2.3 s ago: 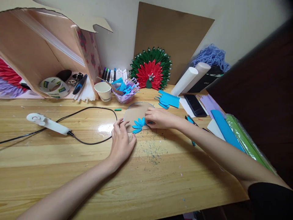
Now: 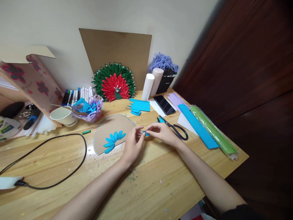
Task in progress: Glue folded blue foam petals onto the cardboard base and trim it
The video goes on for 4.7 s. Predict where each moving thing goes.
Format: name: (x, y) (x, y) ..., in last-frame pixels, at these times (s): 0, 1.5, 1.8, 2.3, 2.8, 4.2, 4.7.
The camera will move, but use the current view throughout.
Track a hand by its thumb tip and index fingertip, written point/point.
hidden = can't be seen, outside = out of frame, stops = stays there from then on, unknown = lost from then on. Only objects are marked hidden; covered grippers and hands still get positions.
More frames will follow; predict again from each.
left hand: (145, 134)/(144, 129) (145, 135)/(144, 138) (142, 132)/(142, 136) (142, 130)/(145, 138) stops
right hand: (147, 132)/(145, 132) (147, 135)/(148, 135) (150, 132)/(150, 131) (149, 133)/(148, 134) stops

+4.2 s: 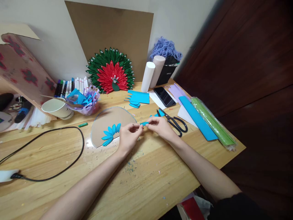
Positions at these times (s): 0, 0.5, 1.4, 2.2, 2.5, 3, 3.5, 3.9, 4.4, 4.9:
right hand: (145, 125)/(145, 125) (147, 127)/(145, 126) (147, 125)/(147, 126) (147, 126)/(146, 126) (147, 126)/(146, 128) (147, 125)/(145, 123) (147, 127)/(147, 127) (150, 125)/(149, 125) (152, 123)/(151, 124) (149, 126)/(148, 126)

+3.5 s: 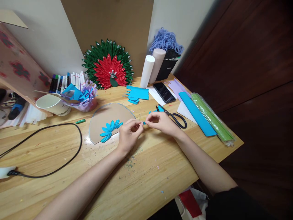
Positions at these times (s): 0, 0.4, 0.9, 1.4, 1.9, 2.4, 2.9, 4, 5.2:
left hand: (144, 124)/(145, 126) (143, 122)/(143, 122) (143, 122)/(143, 125) (140, 119)/(143, 125) (143, 121)/(145, 124) (145, 123)/(145, 124) (144, 125)/(143, 126) (143, 121)/(145, 128) (145, 124)/(145, 127)
right hand: (146, 123)/(146, 123) (149, 121)/(148, 121) (151, 119)/(150, 120) (148, 122)/(147, 122) (147, 123)/(146, 124) stops

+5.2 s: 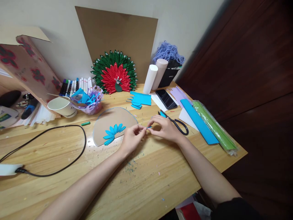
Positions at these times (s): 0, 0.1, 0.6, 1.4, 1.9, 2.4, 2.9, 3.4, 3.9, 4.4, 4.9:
left hand: (148, 129)/(148, 132) (147, 129)/(147, 132) (144, 129)/(143, 133) (145, 128)/(144, 131) (145, 126)/(146, 130) (146, 128)/(144, 130) (146, 129)/(145, 127) (145, 127)/(144, 128) (145, 126)/(144, 127) (147, 128)/(147, 126) (146, 127)/(147, 127)
right hand: (150, 129)/(149, 129) (150, 130)/(150, 129) (153, 127)/(153, 127) (149, 129)/(146, 126) (148, 126)/(146, 126) (146, 128)/(146, 130) (145, 128)/(146, 127) (145, 126)/(146, 126) (146, 125)/(147, 125) (151, 127)/(149, 127) (150, 128)/(147, 128)

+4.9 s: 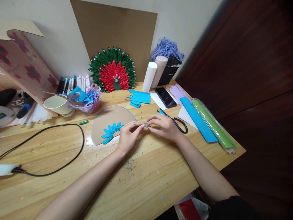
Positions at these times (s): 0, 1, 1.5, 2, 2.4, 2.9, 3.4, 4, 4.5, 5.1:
left hand: (144, 126)/(146, 125) (144, 127)/(145, 125) (144, 125)/(145, 127) (145, 126)/(146, 128) (149, 128)/(148, 131) (150, 129)/(150, 133) (149, 130)/(151, 134) stops
right hand: (149, 127)/(146, 127) (148, 127)/(147, 128) (150, 125)/(149, 123) (148, 123)/(148, 123) (147, 124)/(147, 122) (149, 125)/(147, 121) (149, 126)/(147, 123) stops

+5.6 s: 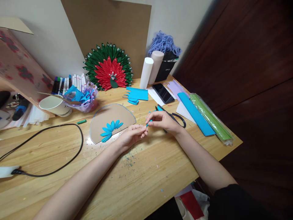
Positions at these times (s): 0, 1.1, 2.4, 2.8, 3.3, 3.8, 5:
small blue foam petal: (148, 123) (144, 119) (142, 120) (142, 121) (142, 121) (141, 122) (144, 114)
left hand: (146, 128)/(147, 132) (141, 125)/(141, 125) (140, 125)/(140, 127) (140, 126)/(139, 128) (138, 125)/(139, 127) (139, 126)/(139, 127) (138, 122)/(139, 117)
right hand: (148, 125)/(146, 124) (144, 121)/(142, 118) (144, 121)/(144, 117) (143, 122)/(143, 118) (146, 121)/(146, 118) (146, 124)/(144, 124) (147, 118)/(148, 116)

